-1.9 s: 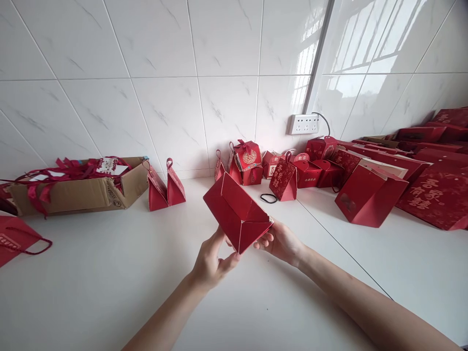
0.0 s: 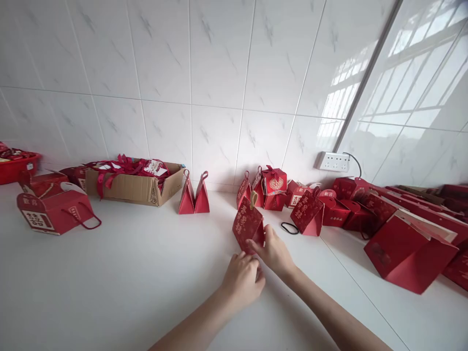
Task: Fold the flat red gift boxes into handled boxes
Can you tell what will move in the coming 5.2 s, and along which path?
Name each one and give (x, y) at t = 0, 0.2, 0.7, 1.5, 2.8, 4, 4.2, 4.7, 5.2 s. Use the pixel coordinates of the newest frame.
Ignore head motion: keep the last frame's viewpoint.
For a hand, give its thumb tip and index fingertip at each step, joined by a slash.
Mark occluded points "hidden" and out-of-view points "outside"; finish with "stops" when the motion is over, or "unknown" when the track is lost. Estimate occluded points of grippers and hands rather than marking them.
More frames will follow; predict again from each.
red triangular gift box with gold handle: (249, 226) (229, 205) (232, 196) stops
red triangular gift box with red handle: (202, 198) (202, 198) (202, 198) (201, 199) (259, 258) (265, 283) stops
left hand: (258, 272)/(260, 278) (259, 276)/(261, 280) (262, 280)/(263, 279) (260, 280)/(262, 278) (255, 251)/(261, 232) (265, 254)/(264, 254) (264, 250)/(261, 254) (262, 251)/(274, 255) (261, 253)/(277, 250)
right hand: (250, 238)/(260, 237) (228, 216)/(236, 214) (231, 201)/(238, 200) (198, 185)/(206, 193) (275, 241)/(277, 226) (279, 252)/(272, 257) (281, 253)/(274, 258) (275, 257)/(271, 258) (274, 258)/(272, 258)

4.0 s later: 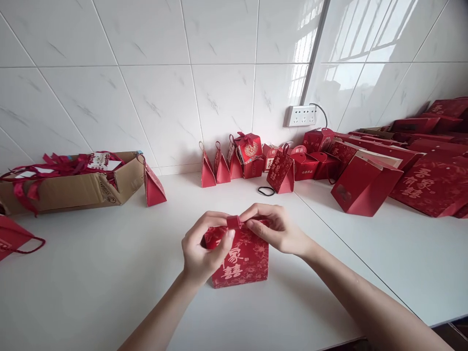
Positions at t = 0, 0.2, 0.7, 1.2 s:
left hand: (231, 227)/(231, 228) (230, 223)/(226, 229) (228, 225)/(239, 226) (228, 227)/(240, 221)

